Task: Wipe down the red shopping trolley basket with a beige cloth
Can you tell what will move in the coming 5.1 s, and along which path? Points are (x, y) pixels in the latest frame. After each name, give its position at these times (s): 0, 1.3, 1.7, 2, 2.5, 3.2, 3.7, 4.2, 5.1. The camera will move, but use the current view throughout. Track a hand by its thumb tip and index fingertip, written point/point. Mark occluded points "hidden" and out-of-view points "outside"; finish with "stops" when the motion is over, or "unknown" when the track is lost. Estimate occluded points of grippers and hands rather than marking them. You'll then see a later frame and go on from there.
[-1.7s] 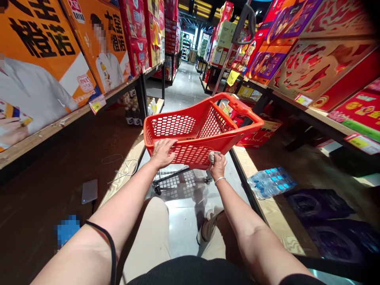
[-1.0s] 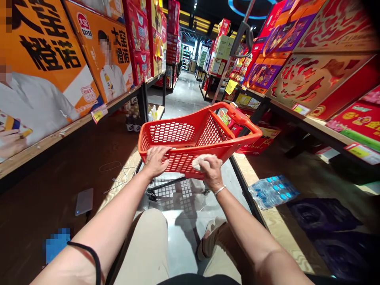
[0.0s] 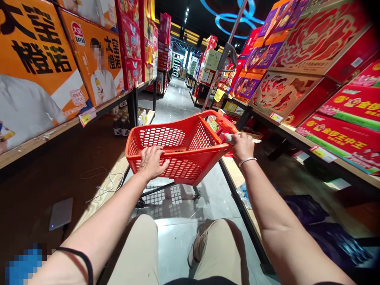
beige cloth: (233, 139) (200, 173) (210, 161) (200, 175) (198, 154) (236, 142) (214, 148) (211, 160) (223, 152)
left hand: (168, 160)/(167, 151) (177, 162)/(181, 150) (177, 163)/(181, 150) (177, 164)/(181, 150) (176, 164)/(181, 151) (177, 163)/(180, 152) (190, 160)/(191, 146) (193, 157)/(193, 148) (206, 157)/(207, 148)
right hand: (232, 140)/(229, 137) (204, 178)/(201, 170) (209, 168)/(206, 161) (199, 183)/(201, 174) (197, 163)/(192, 158) (234, 144)/(234, 140) (215, 152)/(212, 147) (215, 166)/(209, 161) (227, 165)/(220, 151)

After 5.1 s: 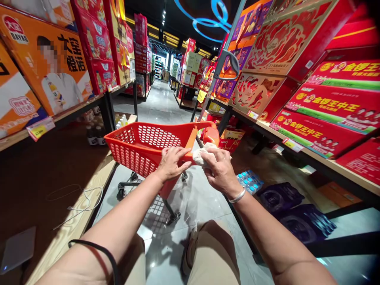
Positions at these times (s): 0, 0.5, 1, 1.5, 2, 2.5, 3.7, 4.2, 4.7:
beige cloth: (202, 154) (213, 137) (212, 135) (209, 137) (192, 135) hidden (201, 175) (219, 151) (224, 148)
left hand: (188, 161)/(188, 151) (178, 158)/(180, 155) (171, 163)/(173, 160) (172, 165)/(174, 161) (172, 169)/(172, 160) (173, 170)/(170, 164) (172, 174)/(179, 161) (186, 179)/(183, 172) (183, 183)/(172, 176)
right hand: (208, 166)/(200, 154) (214, 141)/(211, 134) (209, 135)/(210, 137) (206, 139)/(206, 138) (192, 138)/(194, 137) (183, 156)/(182, 156) (194, 196)/(185, 198) (219, 162)/(218, 159) (224, 150)/(225, 146)

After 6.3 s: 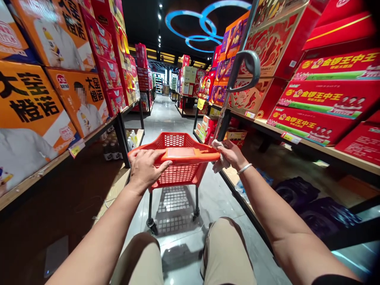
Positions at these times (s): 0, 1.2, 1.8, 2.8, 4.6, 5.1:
red shopping trolley: (174, 162) (172, 161) (169, 160) (169, 165) (173, 184) (174, 176)
beige cloth: (218, 155) (206, 156) (195, 157) (176, 155) (148, 154) (153, 164)
left hand: (171, 161)/(166, 152) (146, 151)/(147, 148) (174, 171)/(171, 169) (139, 168)/(147, 167) (131, 159)/(119, 141) (139, 167)/(137, 151)
right hand: (217, 147)/(220, 146) (208, 165)/(205, 160) (196, 164)/(194, 162) (177, 157)/(178, 159) (149, 164)/(138, 162) (154, 170)/(148, 171)

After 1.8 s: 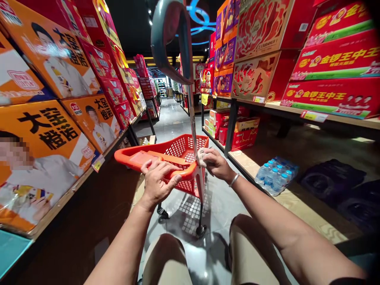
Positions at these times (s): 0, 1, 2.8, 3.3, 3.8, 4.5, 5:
red shopping trolley: (175, 163) (177, 168) (185, 185) (186, 177) (184, 179) (184, 182) (183, 182)
beige cloth: (202, 156) (185, 156) (159, 159) (166, 167) (160, 162) (172, 160) (170, 156)
left hand: (181, 174)/(179, 172) (149, 175)/(157, 173) (143, 167)/(129, 152) (152, 172)/(147, 158) (146, 175)/(145, 163) stops
right hand: (204, 162)/(201, 161) (185, 158)/(187, 160) (161, 168)/(150, 168) (167, 173)/(162, 175) (163, 169)/(155, 168) (173, 165)/(169, 165) (175, 162)/(168, 157)

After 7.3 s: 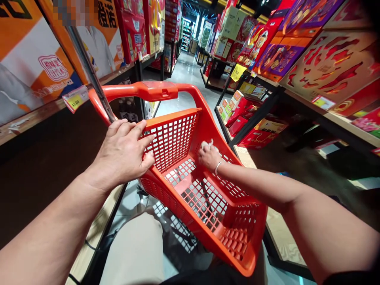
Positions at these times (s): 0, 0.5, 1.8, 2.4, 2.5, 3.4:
red shopping trolley: (189, 177) (188, 175) hidden (191, 169) stops
beige cloth: (205, 147) (219, 172) (237, 179) (241, 188) (241, 186) (199, 170)
right hand: (202, 157)/(202, 159) (212, 182)/(213, 185) (231, 193)/(235, 195) (238, 199)/(239, 202) (236, 199)/(236, 201) (200, 180)/(194, 175)

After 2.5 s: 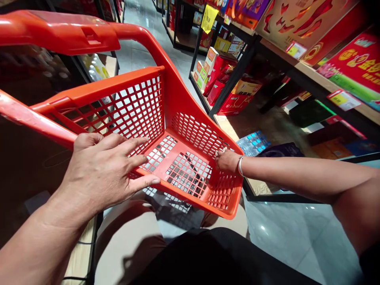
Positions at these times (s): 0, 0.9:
beige cloth: (220, 153) (179, 147)
right hand: (217, 165)/(218, 167) (181, 156)/(174, 153)

